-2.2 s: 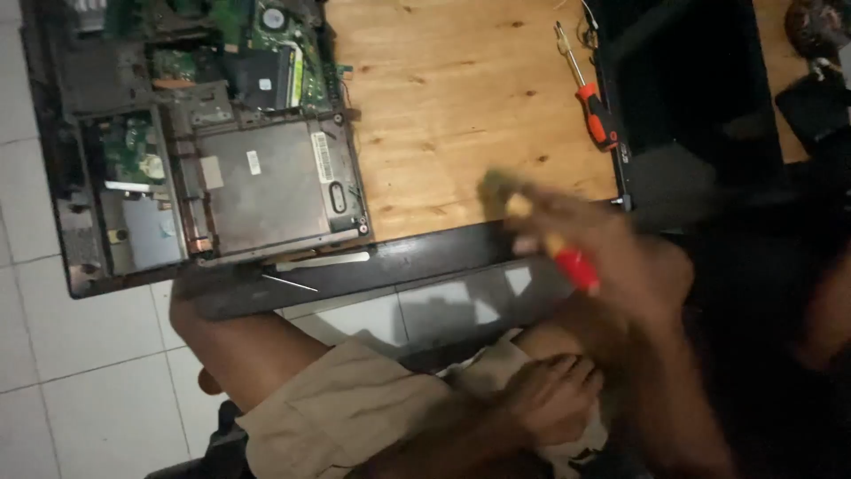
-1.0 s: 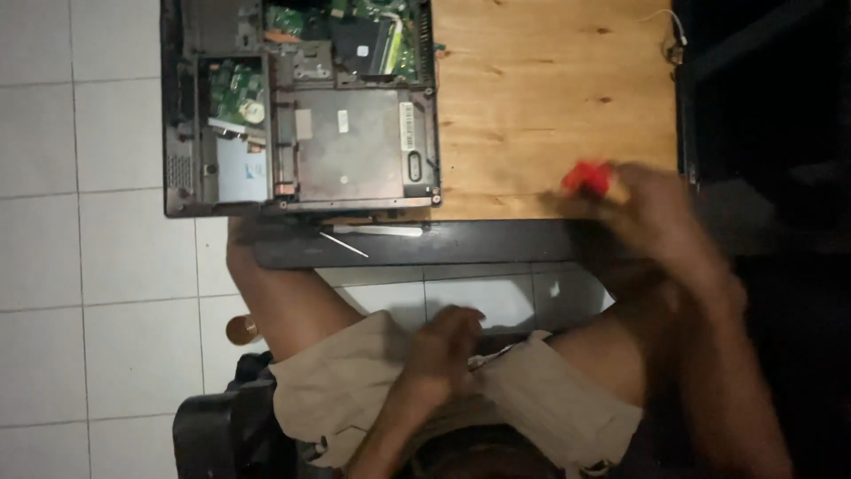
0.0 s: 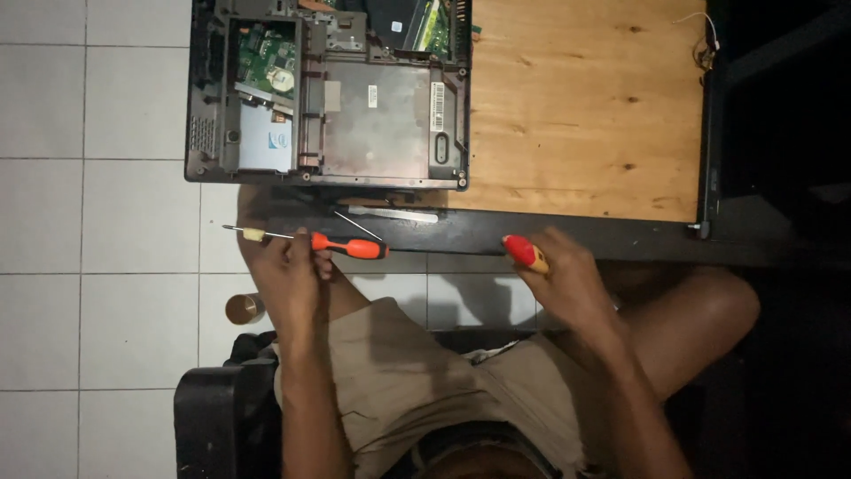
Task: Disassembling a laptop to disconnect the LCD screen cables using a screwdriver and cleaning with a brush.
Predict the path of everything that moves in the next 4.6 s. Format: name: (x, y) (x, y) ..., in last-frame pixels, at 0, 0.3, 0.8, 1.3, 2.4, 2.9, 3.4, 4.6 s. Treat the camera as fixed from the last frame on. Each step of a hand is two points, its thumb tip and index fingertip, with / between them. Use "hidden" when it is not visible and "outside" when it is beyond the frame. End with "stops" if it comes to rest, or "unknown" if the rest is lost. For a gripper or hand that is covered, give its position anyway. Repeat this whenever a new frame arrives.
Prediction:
paintbrush with red-tipped yellow handle: (539, 262) (542, 251) (610, 176) (602, 168) (612, 191) (612, 191) (614, 194) (475, 327)
orange and black screwdriver: (318, 241) (309, 234) (317, 228) (324, 222) (346, 217) (329, 214) stops
black ASUS laptop LCD screen: (785, 113) (785, 113) (785, 113) (785, 113) (785, 113) (785, 113) (785, 113) (780, 137)
left hand: (307, 232)/(322, 244) (299, 226)/(311, 241) (305, 219)/(311, 229) (311, 214)/(316, 223) (331, 202)/(328, 226) (308, 215)/(316, 238) (311, 243)/(309, 242) (489, 334)/(492, 328)
right hand: (516, 269)/(519, 247) (523, 258)/(529, 238) (592, 181)/(611, 173) (581, 171)/(608, 158) (699, 205)/(708, 203) (707, 233)/(711, 220) (607, 230)/(645, 198) (848, 183)/outside

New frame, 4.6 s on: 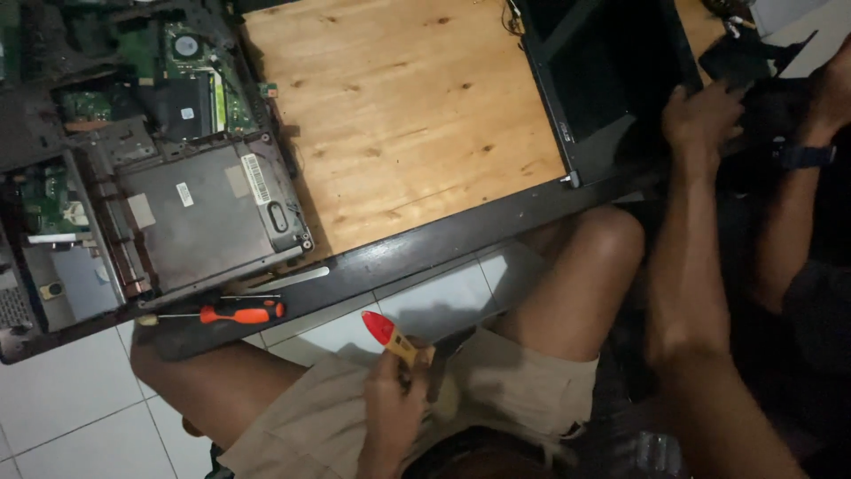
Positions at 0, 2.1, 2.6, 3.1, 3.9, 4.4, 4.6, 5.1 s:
paintbrush with red-tipped yellow handle: (410, 353) (377, 367) (353, 383) (358, 377) (364, 373) (368, 368) (376, 355) (433, 354)
black ASUS laptop LCD screen: (614, 67) hidden (464, 134) (444, 128) (446, 135) stops
left hand: (421, 356)/(424, 347) (389, 372)/(376, 394) (366, 376)/(367, 373) (368, 372)/(367, 370) (375, 369)/(374, 364) (376, 372)/(366, 390) (393, 353)/(374, 377) (432, 364)/(426, 335)

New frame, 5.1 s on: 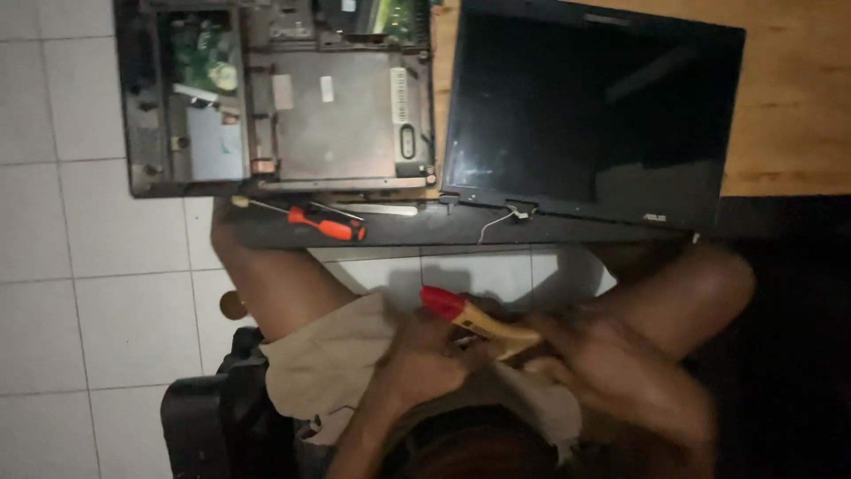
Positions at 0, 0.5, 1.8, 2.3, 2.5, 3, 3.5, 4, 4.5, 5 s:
paintbrush with red-tipped yellow handle: (495, 330) (405, 312) (315, 317) (327, 296) (330, 262) (297, 228) (291, 230) (295, 231) stops
orange and black screwdriver: (298, 216) (298, 216) (431, 283) (571, 238) (567, 233) (579, 230) (577, 217) (541, 210) (501, 202) hidden
left hand: (499, 339)/(497, 310) (394, 287)/(411, 281) (308, 299)/(306, 290) (369, 302)/(383, 251) (373, 270)/(388, 236) (326, 257)/(359, 229) (317, 278)/(348, 227) (328, 256)/(353, 223) (450, 230)/(461, 201) (452, 236)/(459, 230)
right hand: (528, 365)/(522, 331) (438, 341)/(418, 304) (464, 303)/(464, 284) (614, 268)/(622, 245) (612, 261)/(626, 242) (622, 255)/(634, 237) (617, 225)/(640, 216) (574, 206)/(590, 197) (522, 225)/(514, 191) (518, 212)/(488, 205)

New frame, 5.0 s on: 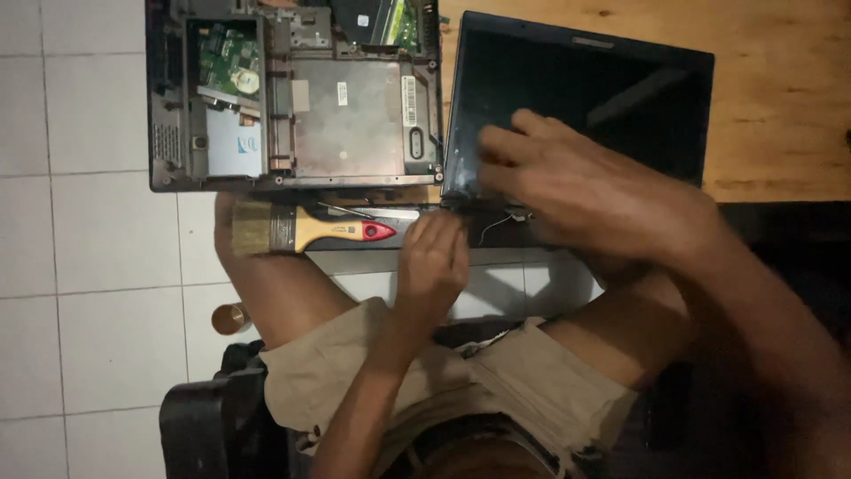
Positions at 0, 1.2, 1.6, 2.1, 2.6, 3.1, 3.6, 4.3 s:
orange and black screwdriver: hidden (517, 187) (520, 189) (516, 196) (564, 192) (603, 194) (668, 215) (640, 211)
left hand: (462, 231)/(468, 225) (495, 199)/(507, 190) (494, 201)/(507, 189) (497, 203)/(504, 192) (484, 215)/(486, 200) (519, 218)/(527, 209) (547, 221)/(565, 205) (550, 225)/(564, 207)
right hand: (530, 201)/(502, 195) (549, 210)/(543, 201) (548, 213)/(538, 184) (517, 219)/(538, 159) (602, 178)/(627, 163) (659, 173)/(680, 177) (730, 202)/(755, 208) (659, 219)/(692, 209)

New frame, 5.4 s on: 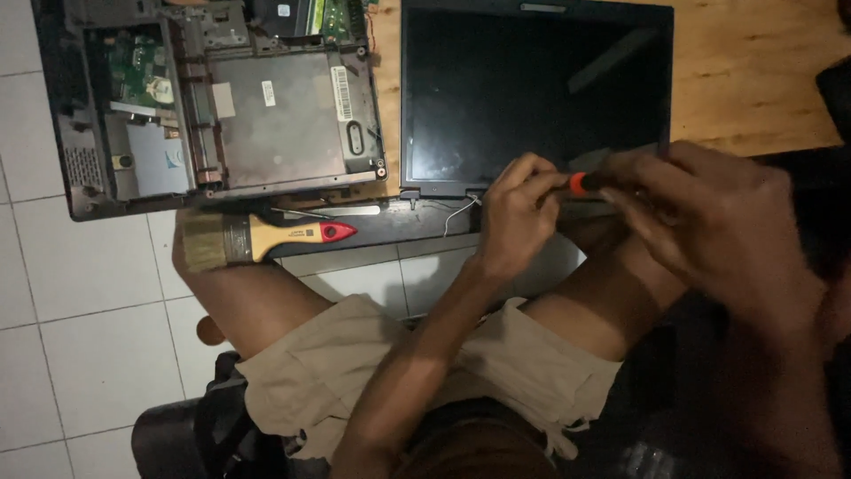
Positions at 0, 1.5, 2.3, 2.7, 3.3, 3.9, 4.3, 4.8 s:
orange and black screwdriver: (580, 184) (590, 185) (652, 191) (732, 197) (728, 199) (699, 195) (681, 192) (708, 164)
left hand: (557, 191)/(570, 177) (564, 193)/(576, 176) (558, 193)/(568, 187) (574, 216)/(586, 184) (548, 236)/(596, 189) (557, 230)/(596, 188) (553, 227)/(593, 178) (580, 189)/(590, 159)
right hand: (618, 199)/(610, 171) (655, 208)/(664, 172) (704, 175)/(725, 166) (792, 189)/(815, 186) (768, 194)/(782, 196) (716, 227)/(715, 191) (706, 235)/(699, 206) (739, 191)/(732, 152)

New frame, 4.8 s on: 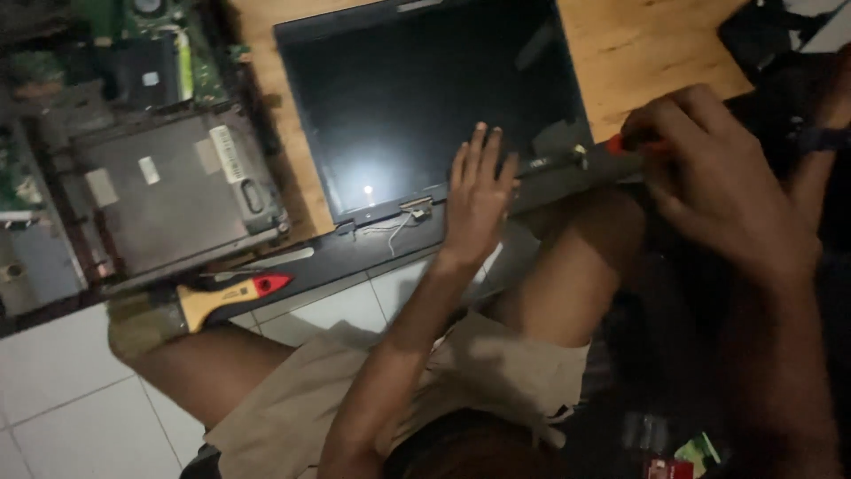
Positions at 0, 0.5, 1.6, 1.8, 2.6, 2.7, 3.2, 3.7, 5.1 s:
orange and black screwdriver: (616, 145) (629, 123) (635, 106) (634, 113) (630, 143) (627, 145) (629, 173) (620, 185) (639, 130)
black ASUS laptop LCD screen: (433, 96) (433, 96) (433, 96) (433, 96) (433, 96) (433, 96) (433, 96) (441, 90) (447, 67)
left hand: (514, 184)/(516, 153) (522, 161)/(522, 134) (590, 131)/(610, 123) (560, 147)/(576, 120) (548, 162)/(563, 163) (547, 164)/(563, 165) (410, 224)/(398, 192) (388, 212)/(344, 180) (520, 210)/(450, 162)
right hand: (650, 167)/(634, 130) (662, 154)/(645, 98) (649, 100)/(671, 55) (657, 97)/(686, 69) (676, 115)/(716, 98) (674, 119)/(714, 98) (617, 119)/(607, 106) (610, 131)/(589, 122) (631, 69)/(629, 51)

